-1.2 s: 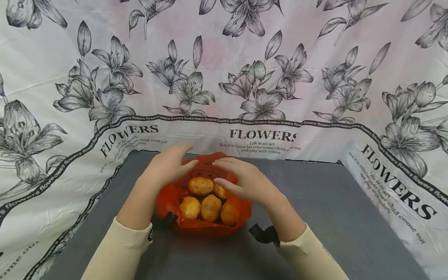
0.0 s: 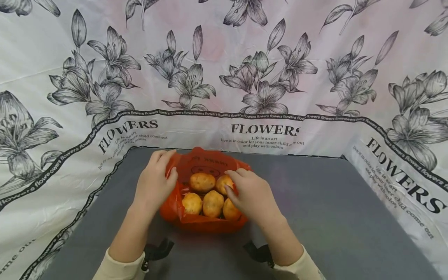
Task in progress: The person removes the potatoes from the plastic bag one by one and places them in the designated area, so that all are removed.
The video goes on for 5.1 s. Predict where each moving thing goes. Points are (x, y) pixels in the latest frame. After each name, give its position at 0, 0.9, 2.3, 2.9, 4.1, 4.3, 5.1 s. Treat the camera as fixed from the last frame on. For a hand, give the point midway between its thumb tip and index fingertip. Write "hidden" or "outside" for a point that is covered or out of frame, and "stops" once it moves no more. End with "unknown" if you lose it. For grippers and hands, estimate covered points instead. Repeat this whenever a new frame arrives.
yellow potato with dark spots: (231, 208) (232, 205) (234, 198) (234, 189) (242, 175) (243, 174) (252, 163)
right hand: (230, 180) (244, 199) (241, 201) (243, 188) (255, 174) (257, 172) (267, 159)

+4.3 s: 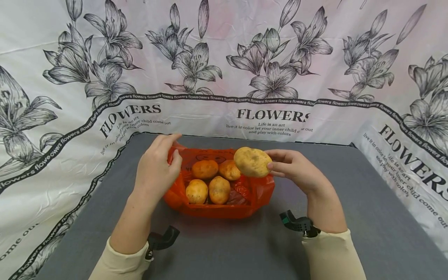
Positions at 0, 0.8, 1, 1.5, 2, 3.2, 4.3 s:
yellow potato with dark spots: (253, 162) (262, 151) (264, 150) (267, 148) (272, 147) (287, 145) (288, 151)
right hand: (267, 160) (279, 147) (280, 144) (283, 142) (289, 142) (304, 141) (303, 147)

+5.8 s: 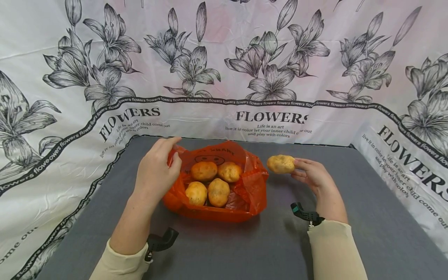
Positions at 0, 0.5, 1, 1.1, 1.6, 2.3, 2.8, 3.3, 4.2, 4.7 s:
right hand: (296, 160) (295, 163) (295, 166) (295, 165) (295, 165) (296, 165) (297, 160) (295, 150) (281, 144) (270, 148)

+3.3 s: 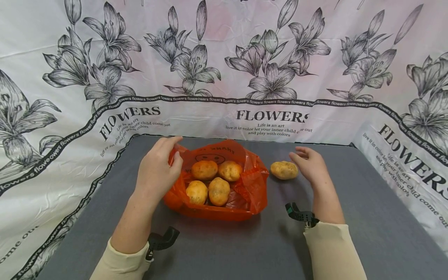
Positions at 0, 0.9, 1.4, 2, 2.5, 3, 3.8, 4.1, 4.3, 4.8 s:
right hand: (296, 149) (281, 143) (271, 147) (261, 153) (250, 158) (236, 168) (224, 181) (221, 188) stops

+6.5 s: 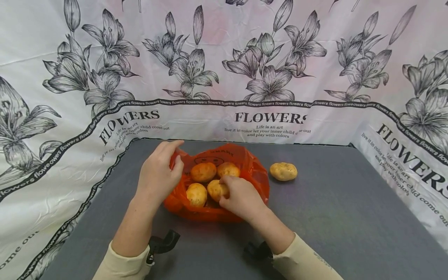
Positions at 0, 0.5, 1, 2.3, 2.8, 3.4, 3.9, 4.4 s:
yellow potato: (218, 191) (216, 187) (223, 178) (240, 161) (252, 154) (263, 150) (272, 146) (282, 145)
right hand: (225, 191) (226, 184) (234, 175) (256, 157) (268, 149) (278, 145) (288, 141) (299, 138)

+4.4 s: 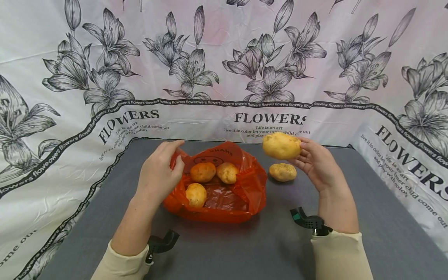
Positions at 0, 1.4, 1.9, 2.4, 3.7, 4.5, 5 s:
yellow potato: (281, 145) (297, 148) (303, 152) (307, 155) (312, 167) (311, 174) (310, 174)
right hand: (299, 139) (314, 142) (318, 145) (322, 148) (329, 163) (327, 169) (327, 169)

